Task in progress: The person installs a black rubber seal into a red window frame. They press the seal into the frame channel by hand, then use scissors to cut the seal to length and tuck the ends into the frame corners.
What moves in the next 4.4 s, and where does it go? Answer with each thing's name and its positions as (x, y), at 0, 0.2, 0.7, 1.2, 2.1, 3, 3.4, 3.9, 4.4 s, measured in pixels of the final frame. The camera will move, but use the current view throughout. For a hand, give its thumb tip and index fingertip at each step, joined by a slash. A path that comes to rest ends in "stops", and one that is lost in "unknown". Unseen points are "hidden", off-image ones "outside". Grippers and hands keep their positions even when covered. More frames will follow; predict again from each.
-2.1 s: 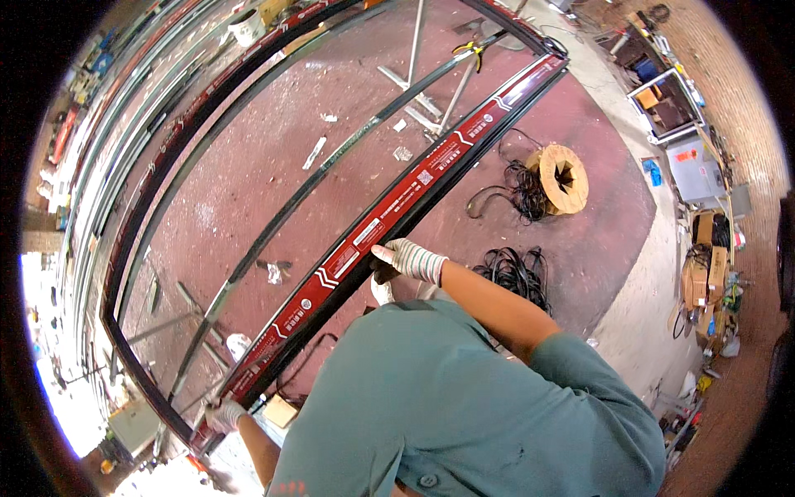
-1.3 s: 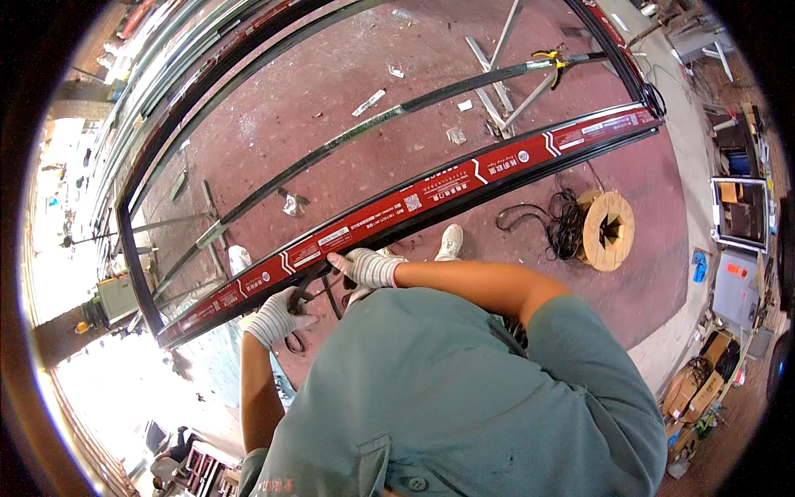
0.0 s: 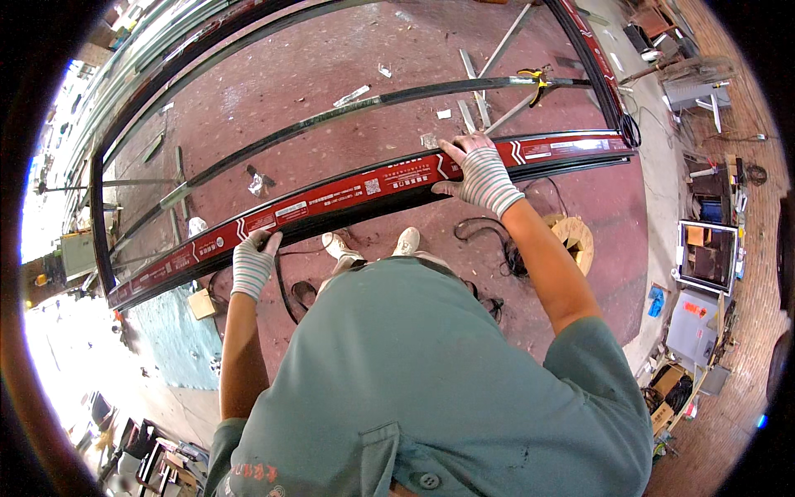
black rubber seal strip: (311, 230) (311, 230) (317, 229) (318, 226) (312, 230) (306, 233) (298, 234) (313, 227) (330, 223)
left hand: (277, 234)/(273, 238) (279, 233)/(274, 238) (278, 232)/(273, 237) (277, 232)/(273, 240) (285, 234)/(279, 241) (292, 231)/(275, 239) (294, 229)/(269, 232) (297, 228)/(270, 201) (319, 219)/(297, 184)
right hand: (439, 188)/(444, 141) (439, 187)/(441, 143) (449, 185)/(452, 140) (408, 192)/(417, 146) (368, 210)/(374, 156) (329, 220)/(337, 172) (307, 225)/(314, 184) (334, 217)/(344, 168) (345, 215)/(352, 167)

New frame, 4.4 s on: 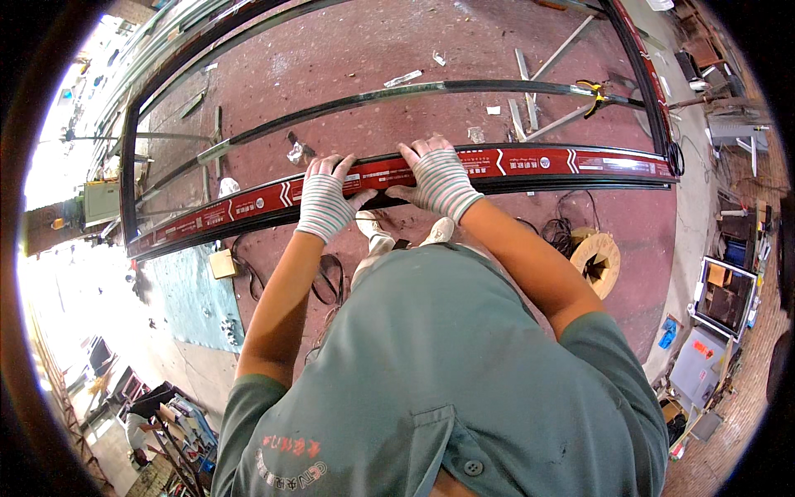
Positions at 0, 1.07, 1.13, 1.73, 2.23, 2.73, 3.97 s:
black rubber seal strip: (379, 199) (424, 193) (430, 192) (463, 189) (481, 186) (518, 183) (379, 200)
left hand: (369, 193)/(351, 155) (415, 186)/(402, 146) (418, 185)/(405, 145) (449, 182)/(437, 141) (457, 180)/(446, 139) (500, 178)/(491, 138) (349, 196)/(333, 160)
right hand: (396, 193)/(409, 147) (443, 182)/(453, 136) (450, 182)/(460, 137) (480, 179)/(488, 135) (509, 176)/(516, 137) (567, 155)/(566, 139) (530, 156)/(535, 136)

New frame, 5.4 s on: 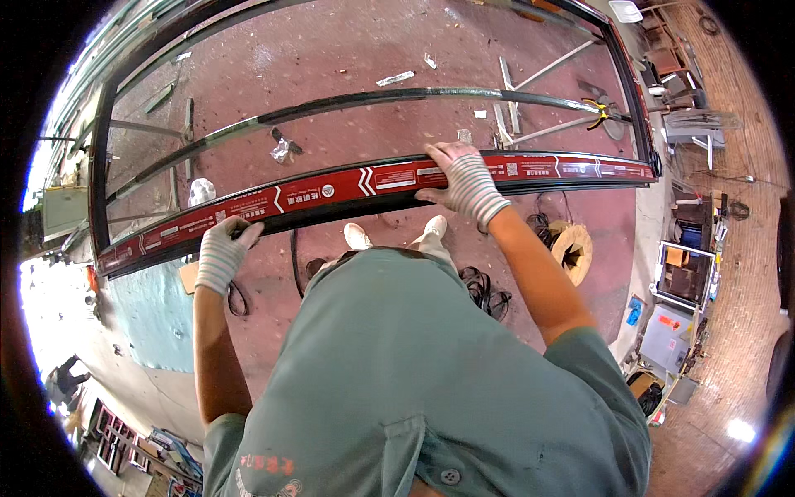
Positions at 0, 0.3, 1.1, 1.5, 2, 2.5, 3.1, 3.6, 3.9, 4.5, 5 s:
black rubber seal strip: (304, 219) (306, 219) (298, 221) (296, 221) (292, 224) (282, 225) (287, 225) (297, 222) (302, 220) (334, 214) (377, 205)
left hand: (259, 230)/(251, 234) (264, 225)/(253, 231) (267, 224)/(259, 229) (271, 224)/(260, 228) (276, 220)/(264, 224) (277, 219)/(265, 223) (269, 227)/(251, 227) (274, 221)/(243, 205) (287, 214)/(255, 179) (312, 209)/(292, 168) (345, 201)/(325, 161)
right hand: (427, 194)/(435, 145) (406, 195)/(416, 149) (367, 206)/(376, 152) (343, 208)/(348, 156) (313, 215)/(320, 169) (291, 219)/(298, 171) (312, 216)/(321, 168) (333, 206)/(345, 157) (316, 209)/(330, 161) (357, 202)/(371, 153) (418, 188)/(430, 145)

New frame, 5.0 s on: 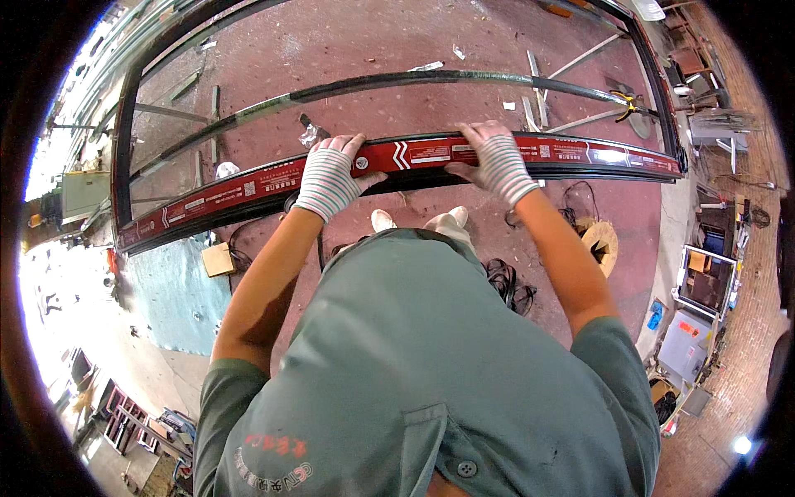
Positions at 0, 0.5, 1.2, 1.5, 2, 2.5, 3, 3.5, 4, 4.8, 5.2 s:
black rubber seal strip: (410, 181) (432, 177) (395, 183) (424, 180) (464, 175) (472, 174) (449, 176) (414, 181) (433, 177) (422, 180) (464, 178)
left hand: (378, 176)/(359, 136) (400, 174)/(391, 133) (487, 165)/(483, 128) (399, 175)/(388, 132) (445, 173)/(433, 129) (455, 168)/(441, 126) (430, 171)/(416, 127) (395, 174)/(377, 130) (412, 170)/(392, 128) (410, 171)/(383, 132) (452, 167)/(433, 129)
right hand: (451, 167)/(464, 125) (477, 157)/(485, 123) (525, 112)/(499, 104) (542, 133)/(540, 125) (541, 134)/(546, 127) (536, 134)/(544, 126) (534, 134)/(543, 126) (535, 137)/(542, 125) (536, 136)/(544, 127) (539, 134)/(546, 128) (542, 133)/(545, 128)

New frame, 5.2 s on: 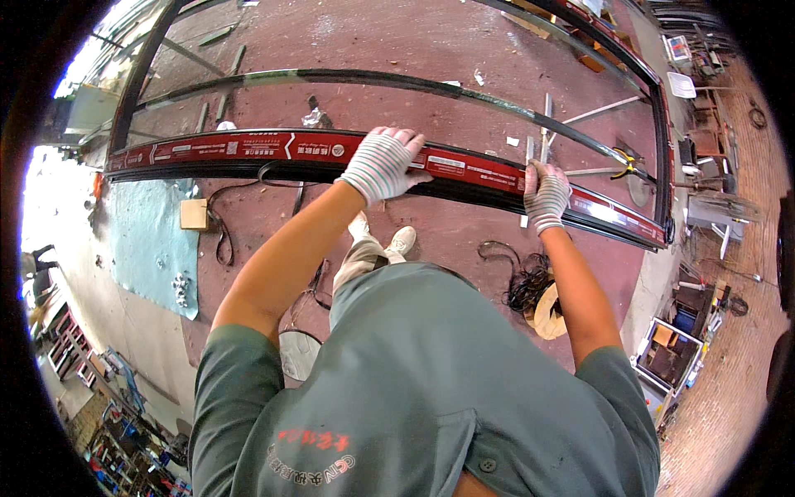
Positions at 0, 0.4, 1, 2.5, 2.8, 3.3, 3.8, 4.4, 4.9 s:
black rubber seal strip: (435, 190) (239, 189) (239, 189) (143, 223) (117, 226) (105, 187) (129, 170) stops
left hand: (427, 178)/(420, 137) (491, 202)/(483, 178) (323, 170)/(302, 137) (112, 273)/(106, 280) (84, 274)/(78, 281) (91, 200)/(89, 201) (116, 173)/(115, 176) stops
right hand: (529, 168)/(534, 164) (535, 175)/(537, 175) (451, 170)/(463, 136) (326, 168)/(332, 120) (330, 168)/(333, 121) (327, 171)/(332, 123) (238, 173)/(251, 125) (217, 169)/(230, 127) (218, 167)/(233, 125)

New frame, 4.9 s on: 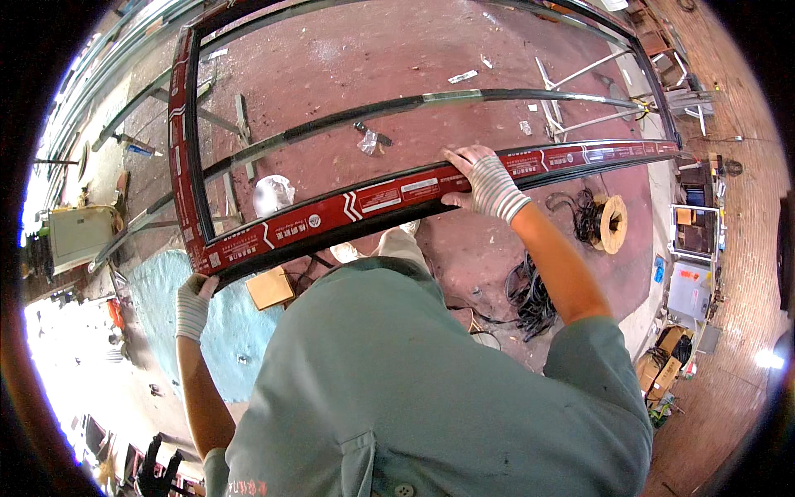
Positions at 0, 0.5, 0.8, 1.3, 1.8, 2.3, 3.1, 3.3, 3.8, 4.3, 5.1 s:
black rubber seal strip: (342, 236) (352, 233) (353, 233) (344, 235) (326, 244) (329, 236) (327, 236) (342, 238) (391, 217) (405, 215) (299, 250)
left hand: (214, 278)/(212, 285) (211, 276)/(209, 283) (208, 276)/(205, 285) (219, 273)/(214, 278) (229, 266)/(216, 273) (232, 257)/(218, 268) (231, 262)/(217, 269) (230, 255)/(212, 264) (203, 275)/(197, 283) stops
right hand: (447, 198)/(449, 151) (460, 199)/(463, 149) (463, 197)/(468, 150) (486, 192)/(489, 148) (504, 181)/(504, 139) (508, 176)/(509, 136) (519, 171)/(521, 132) (529, 170)/(531, 132) (537, 173)/(541, 137) (533, 179)/(538, 141) (380, 219)/(382, 170)

